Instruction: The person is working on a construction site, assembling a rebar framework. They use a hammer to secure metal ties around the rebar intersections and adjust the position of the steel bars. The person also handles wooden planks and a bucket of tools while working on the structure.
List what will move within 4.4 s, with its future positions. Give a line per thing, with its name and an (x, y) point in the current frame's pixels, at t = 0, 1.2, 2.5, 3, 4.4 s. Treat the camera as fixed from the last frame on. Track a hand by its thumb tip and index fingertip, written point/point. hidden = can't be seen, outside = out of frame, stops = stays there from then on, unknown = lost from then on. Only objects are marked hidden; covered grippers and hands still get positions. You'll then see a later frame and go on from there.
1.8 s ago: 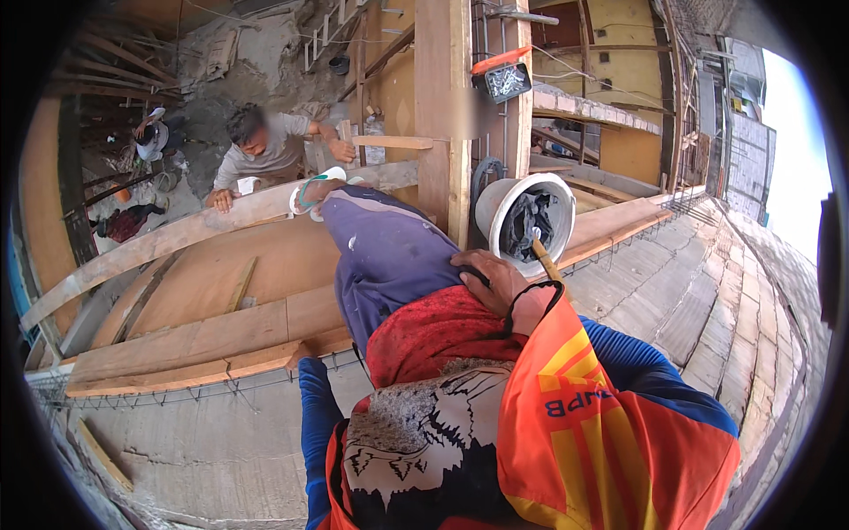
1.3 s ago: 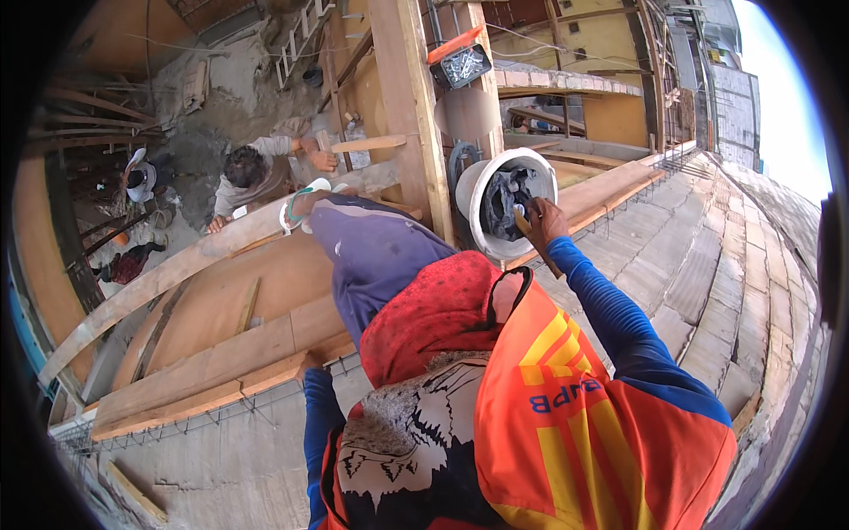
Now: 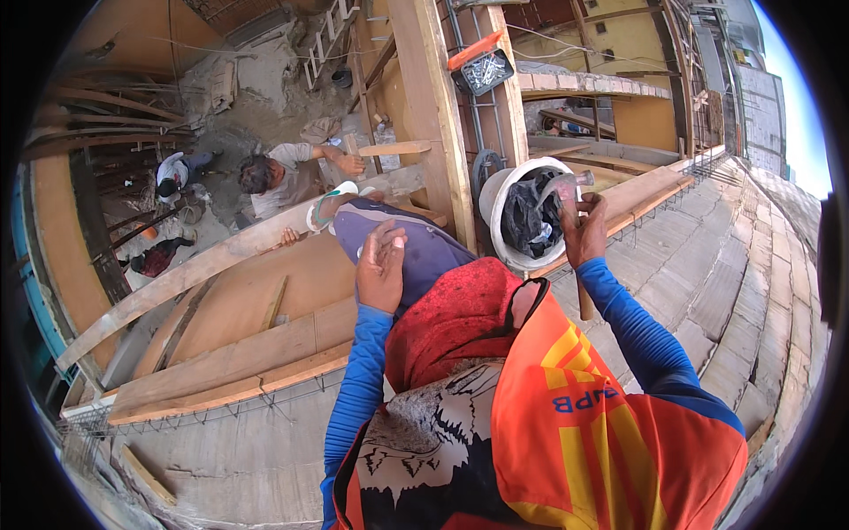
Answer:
claw hammer with wooden handle: (573, 228) (386, 295) (364, 343) (369, 316) (474, 212)
thin tie wire: hidden hidden hidden (506, 147) (487, 122)
left hand: (399, 240)/(392, 221) (304, 261)/(337, 260) (291, 336)/(314, 326) (286, 293)/(316, 291) (485, 134)/(472, 122)
right hand: (559, 211)/(582, 198) (551, 147)/(557, 145) (506, 152)/(501, 141) (509, 145)/(501, 133) (493, 123)/(490, 109)

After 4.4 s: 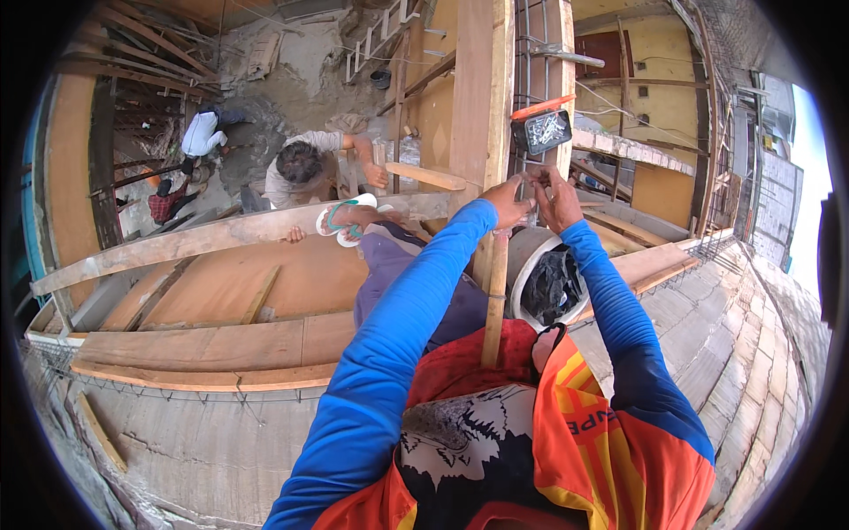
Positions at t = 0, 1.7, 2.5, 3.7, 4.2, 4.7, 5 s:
claw hammer with wooden handle: (499, 272) (160, 465) (245, 460) (339, 425) (284, 360) (235, 341) (247, 360)
thin tie wire: (533, 183) (530, 214) hidden (545, 58) (201, 336) (124, 277) (85, 252)
steel nail: hidden hidden hidden (589, 69) (312, 139) (124, 278) (77, 244)
right hand: (538, 186)/(540, 171) (534, 214)/(542, 206) (551, 129)/(559, 113) (552, 60)/(542, 54) (213, 328)/(197, 331) (118, 277)/(123, 271) (73, 244)/(79, 240)

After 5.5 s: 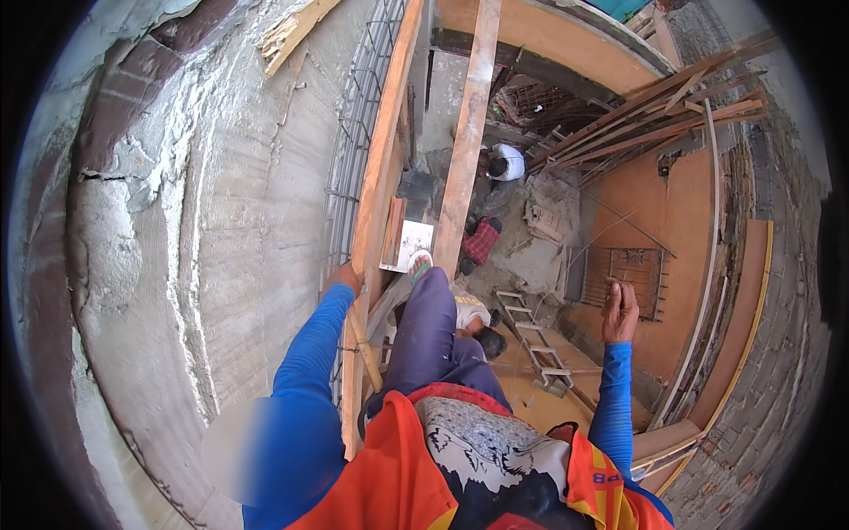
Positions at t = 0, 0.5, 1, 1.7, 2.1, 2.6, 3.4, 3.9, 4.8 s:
claw hammer with wooden handle: (361, 338) (370, 347) (398, 357) (371, 262) (368, 260) (357, 260) stops
thin tie wire: (613, 276) (542, 115) (442, 57) hidden hidden hidden (362, 97) (359, 123) (348, 93)
steel nail: (613, 280) (549, 153) (464, 47) hidden hidden (380, 70) (363, 99) (351, 121) (326, 81)
left hand: (364, 274)/(350, 275) (367, 285)/(352, 279) (372, 285)/(356, 280) (309, 280)/(330, 290) (313, 261)/(319, 274) (304, 262)/(295, 277) (359, 115)/(363, 119) (340, 133)/(343, 129) (327, 92)/(330, 92)
right hand: (617, 286)/(609, 285) (553, 115)/(548, 117) (445, 59)/(444, 59) (378, 95)/(377, 93) (376, 82)/(376, 81) (371, 77)/(367, 77) (369, 91)/(363, 90) (369, 113)/(362, 114) (328, 86)/(316, 74)

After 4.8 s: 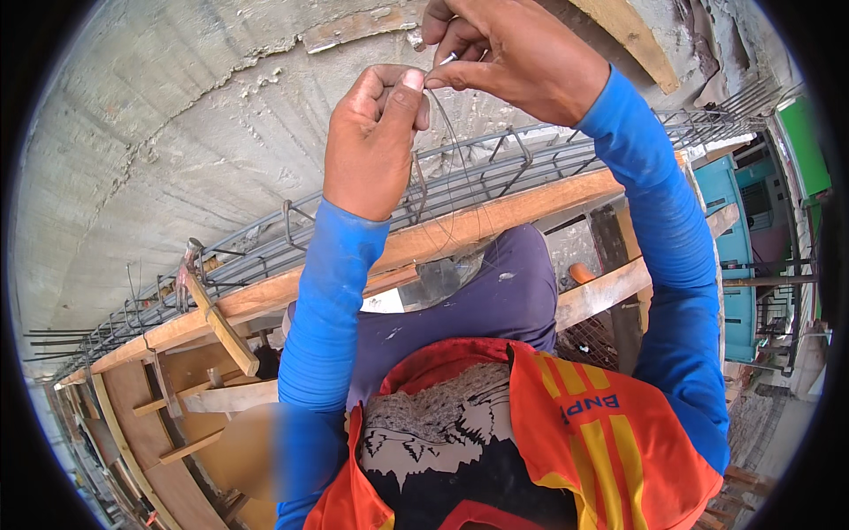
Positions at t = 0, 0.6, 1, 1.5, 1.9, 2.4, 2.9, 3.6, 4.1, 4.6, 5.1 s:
thin tie wire: (448, 126) (438, 94) (440, 135) (432, 179) (427, 181) (424, 196) (416, 207) (433, 172) (443, 196) (451, 218) (459, 238)
steel nail: (444, 62) (383, 41) (424, 91) (428, 143) (416, 170) (409, 163) (417, 152) (426, 143) hidden hidden hidden
left hand: (419, 76)/(429, 89) (369, 54)/(387, 58) (409, 107)/(420, 115) (409, 156)/(417, 150) (369, 169)/(398, 173) (395, 166)/(415, 177) (396, 154)/(415, 166) (408, 143)/(422, 150) (418, 161)/(431, 168) (381, 208)/(401, 218) (399, 244)/(411, 236)
right hand: (435, 73)/(449, 33) (502, 125)/(473, 146) (475, 169)/(446, 177) (431, 151)/(437, 158) (443, 157)/(441, 160) (437, 156)/(433, 148) (446, 155)/(442, 149) (459, 154)/(464, 143) (444, 212)/(443, 168) (440, 209)/(432, 176) (455, 216)/(448, 202)

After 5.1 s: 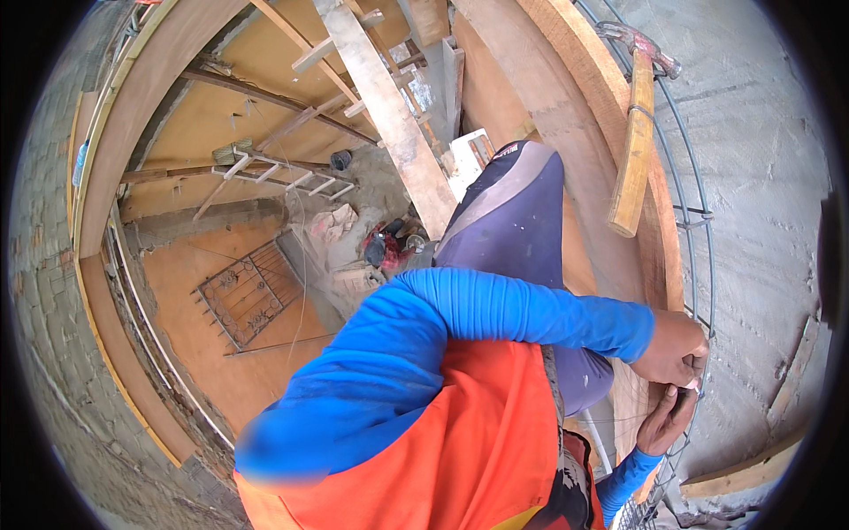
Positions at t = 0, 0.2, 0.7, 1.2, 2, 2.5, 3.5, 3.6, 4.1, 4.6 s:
thin tie wire: (670, 404) (671, 404) (671, 368) (676, 378) (693, 385) (699, 370) (697, 369) (698, 371) (685, 365) (683, 377)
steel nail: hidden hidden (689, 361) (694, 369) (680, 387) (695, 365) (695, 358) (696, 360) (687, 354) (679, 352)
left hand: (691, 383)/(684, 375) (684, 382)/(670, 385) (689, 356)/(678, 364) (696, 357)/(688, 370) (682, 386)/(672, 381) (699, 359)/(685, 367) (691, 358)/(686, 363) (693, 358)/(687, 362) (686, 354)/(683, 352) (677, 368)/(666, 360)
right hand: (676, 387)/(681, 372) (672, 387)/(674, 377) (660, 372)/(691, 350) (653, 389)/(690, 367) (699, 398)/(695, 393) (695, 381)/(710, 374) (681, 377)/(715, 388) (683, 381)/(716, 390) (682, 379)/(709, 373) (663, 399)/(689, 394)

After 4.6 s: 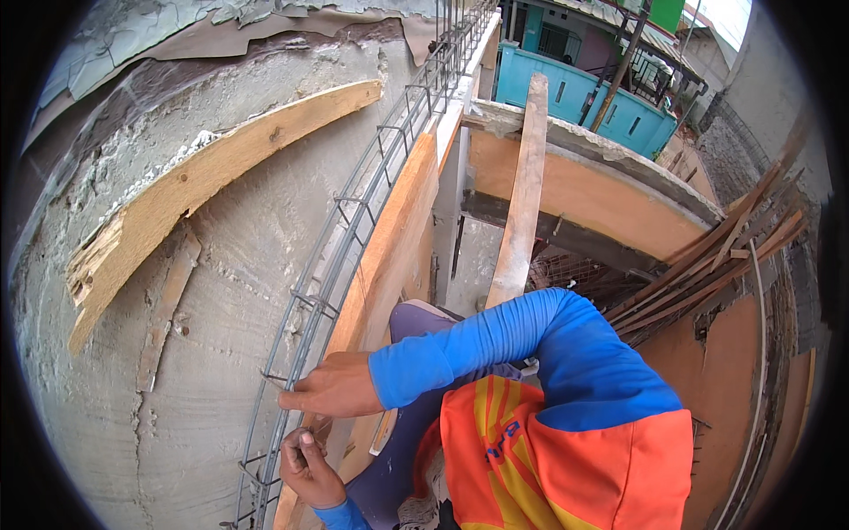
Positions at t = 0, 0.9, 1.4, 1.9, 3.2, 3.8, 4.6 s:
claw hammer with wooden handle: outside outside outside outside outside outside (259, 272)
thin tie wire: (300, 419) (305, 435) (297, 439) (313, 424) (273, 452) (353, 461) (342, 425)
steel nail: (299, 441) (311, 444) (287, 440) hidden (287, 440) (354, 479) (245, 367)
left hand: (304, 434)/(313, 437) (289, 428)/(297, 426) (284, 447)/(281, 437) (283, 434)/(281, 432) (289, 445)/(288, 428) (353, 469)/(324, 466) (251, 375)/(243, 358)
right hand: (326, 409)/(297, 395) (319, 419)/(300, 416) (303, 433)/(302, 423) (342, 412)/(334, 393) (237, 469)/(217, 449) outside/(239, 528) (304, 292)/(286, 272)

